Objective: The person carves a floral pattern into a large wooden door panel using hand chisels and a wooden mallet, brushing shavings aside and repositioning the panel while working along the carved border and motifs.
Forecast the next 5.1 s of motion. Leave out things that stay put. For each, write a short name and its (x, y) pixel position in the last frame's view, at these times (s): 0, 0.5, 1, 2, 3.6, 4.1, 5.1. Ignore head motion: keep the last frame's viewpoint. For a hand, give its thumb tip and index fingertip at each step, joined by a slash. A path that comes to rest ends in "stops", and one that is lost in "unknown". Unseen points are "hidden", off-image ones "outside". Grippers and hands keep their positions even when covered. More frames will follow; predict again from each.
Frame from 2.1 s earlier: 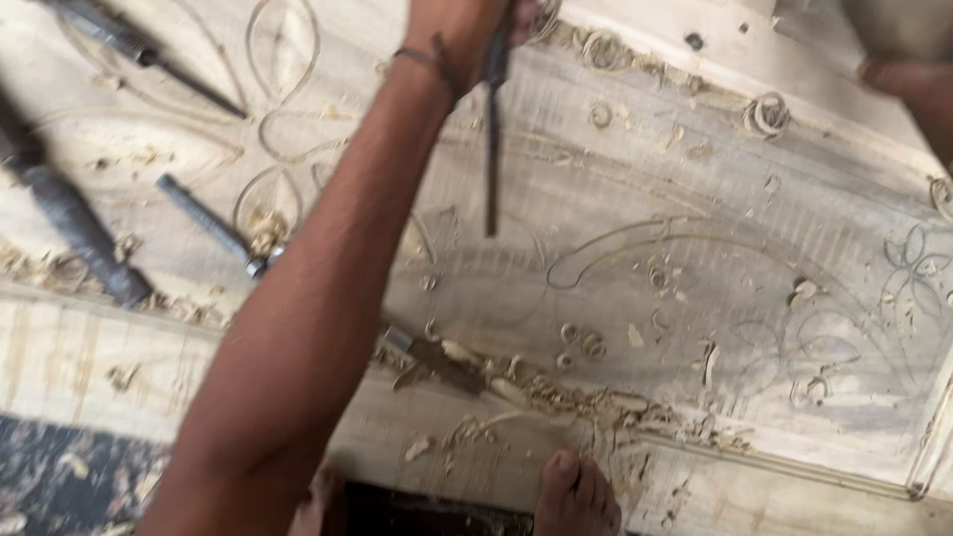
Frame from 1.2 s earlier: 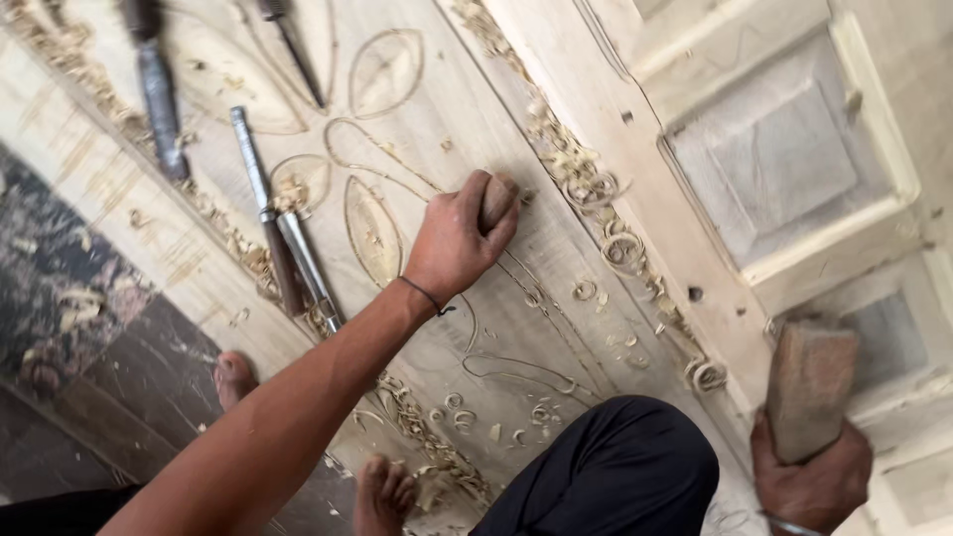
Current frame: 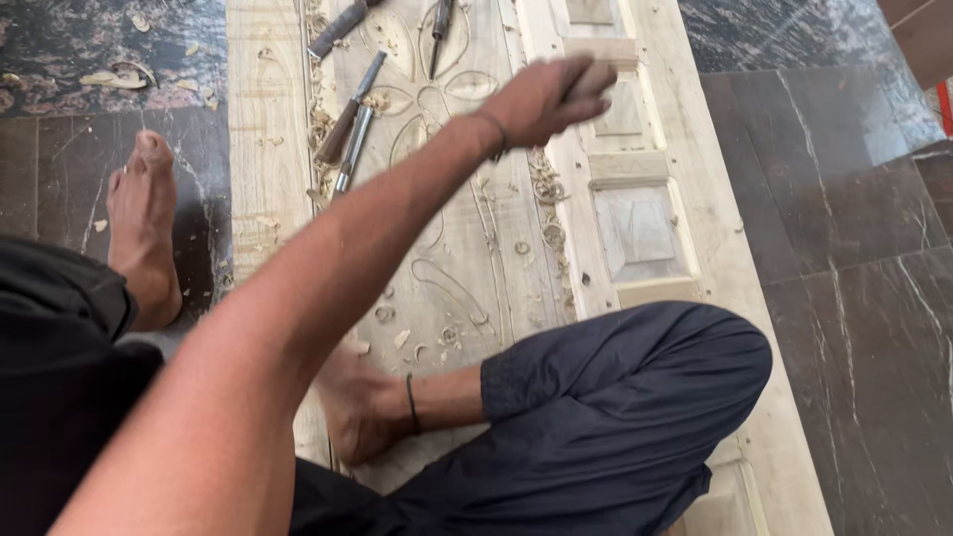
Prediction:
wooden-handled chisel with a thin dark blade: (581, 86) (535, 97) (515, 115) (571, 206) (599, 154) (592, 151) (585, 137)
wooden club mallet: hidden (794, 353) (627, 271) (601, 254) (600, 213) (634, 212) (615, 209)
left hand: (611, 102)/(585, 97) (632, 34)/(603, 49) (556, 122)/(504, 118) (583, 222)/(581, 217) (603, 173)/(596, 173) (600, 167)/(589, 169) (589, 152)/(583, 144)
right hand: (674, 471)/(697, 470) (796, 341)/(781, 343) (656, 239)/(622, 242) (584, 265)/(598, 237) (388, 256)/(370, 277) (312, 296)/(255, 351) (298, 312)/(242, 363)

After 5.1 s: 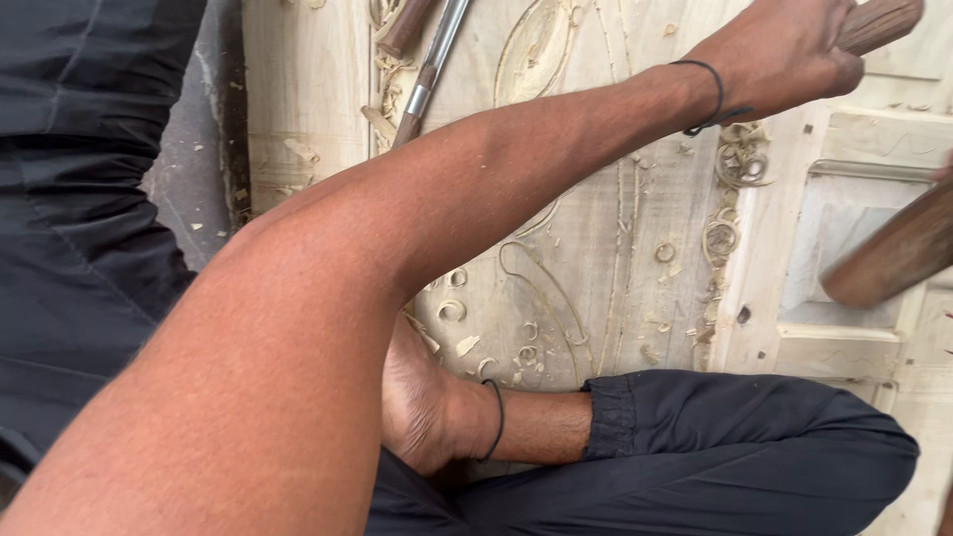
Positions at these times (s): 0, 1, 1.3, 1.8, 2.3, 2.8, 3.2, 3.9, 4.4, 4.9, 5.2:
wooden-handled chisel with a thin dark blade: (837, 39) (815, 21) (810, 12) (803, 5) outside outside outside outside outside outside outside
wooden club mallet: (904, 246) outside outside (919, 54) (899, 205) (896, 181) (893, 163) outside outside (941, 63) (922, 60)
left hand: (832, 71)/(823, 50) (813, 51)/(823, 12) (806, 41)/(801, 30) (809, 29)/(776, 30) (803, 6)/(777, 30) outside/(761, 12) outside outside outside outside outside
right hand: (339, 275)/(263, 337) (345, 273)/(272, 324) (339, 282)/(275, 326) (347, 272)/(271, 337) (345, 261)/(255, 357) (329, 486)/(333, 288) (364, 489)/(342, 310) (384, 429)/(360, 363) (719, 46)/outside (391, 456)/(367, 337) (331, 503)/(299, 326)

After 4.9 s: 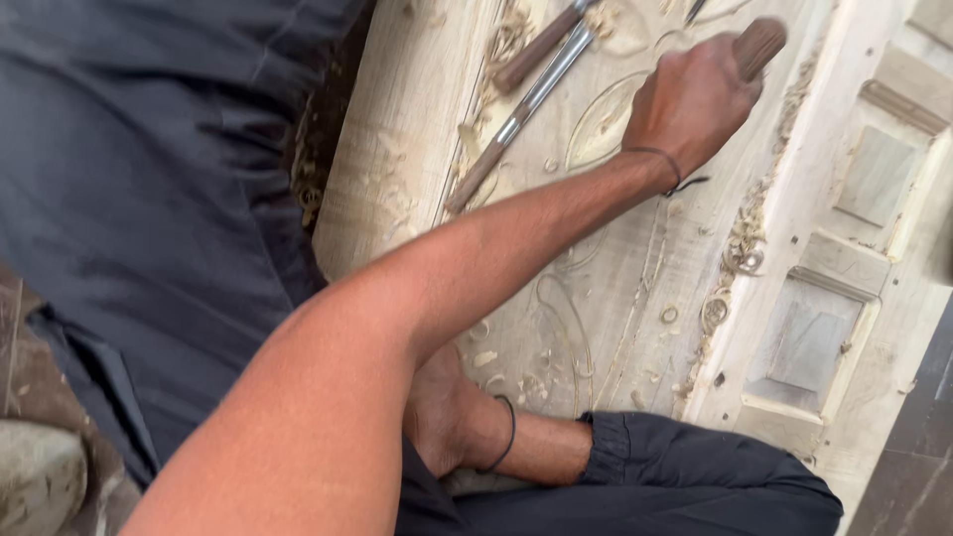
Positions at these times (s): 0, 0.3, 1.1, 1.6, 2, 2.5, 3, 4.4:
wooden-handled chisel with a thin dark blade: (733, 74) (730, 73) (697, 76) (683, 77) (630, 71) (569, 82) (554, 101) (746, 253)
wooden club mallet: (927, 225) (929, 223) (941, 37) (838, 38) (929, 11) outside (756, 33) (764, 401)
left hand: (758, 82)/(735, 61) (756, 80)/(733, 57) (729, 69)/(698, 33) (724, 62)/(693, 37) (680, 31)/(632, 21) (623, 13)/(582, 34) (608, 32)/(570, 48) (769, 274)/(763, 263)
right hand: (389, 456)/(389, 335) (354, 491)/(350, 312) (369, 475)/(382, 321) (388, 454)/(417, 282) (446, 388)/(456, 251) (784, 80)/outside (725, 157)/outside (792, 328)/(784, 321)

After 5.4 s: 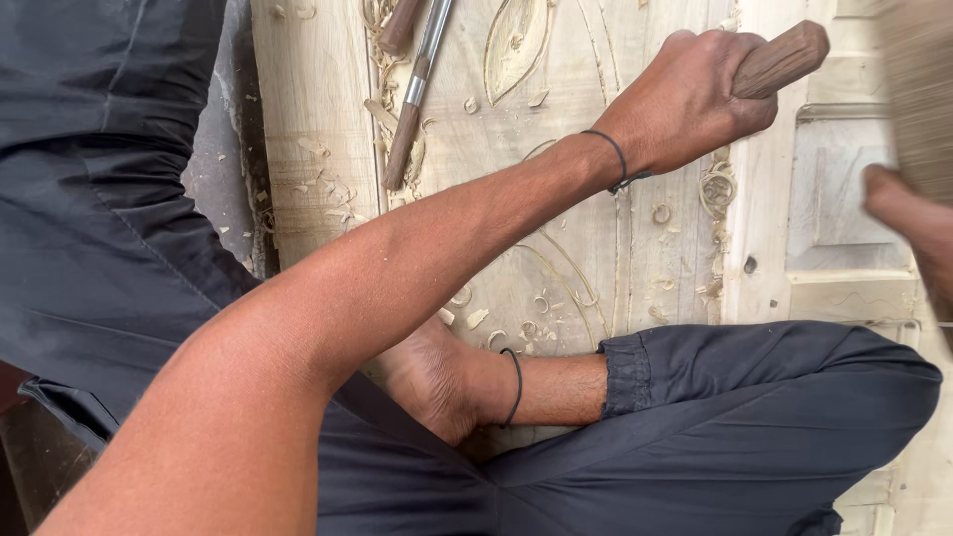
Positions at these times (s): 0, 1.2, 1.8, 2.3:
wooden-handled chisel with a thin dark blade: (734, 89) (615, 93) outside (370, 26)
wooden club mallet: (923, 127) (930, 179) (710, 253) (679, 223)
left hand: (763, 107)/(752, 97) (714, 63)/(726, 19) outside outside
right hand: (848, 192)/(853, 166) (832, 220)/(934, 145) (699, 223)/(711, 211) (662, 194)/(673, 186)

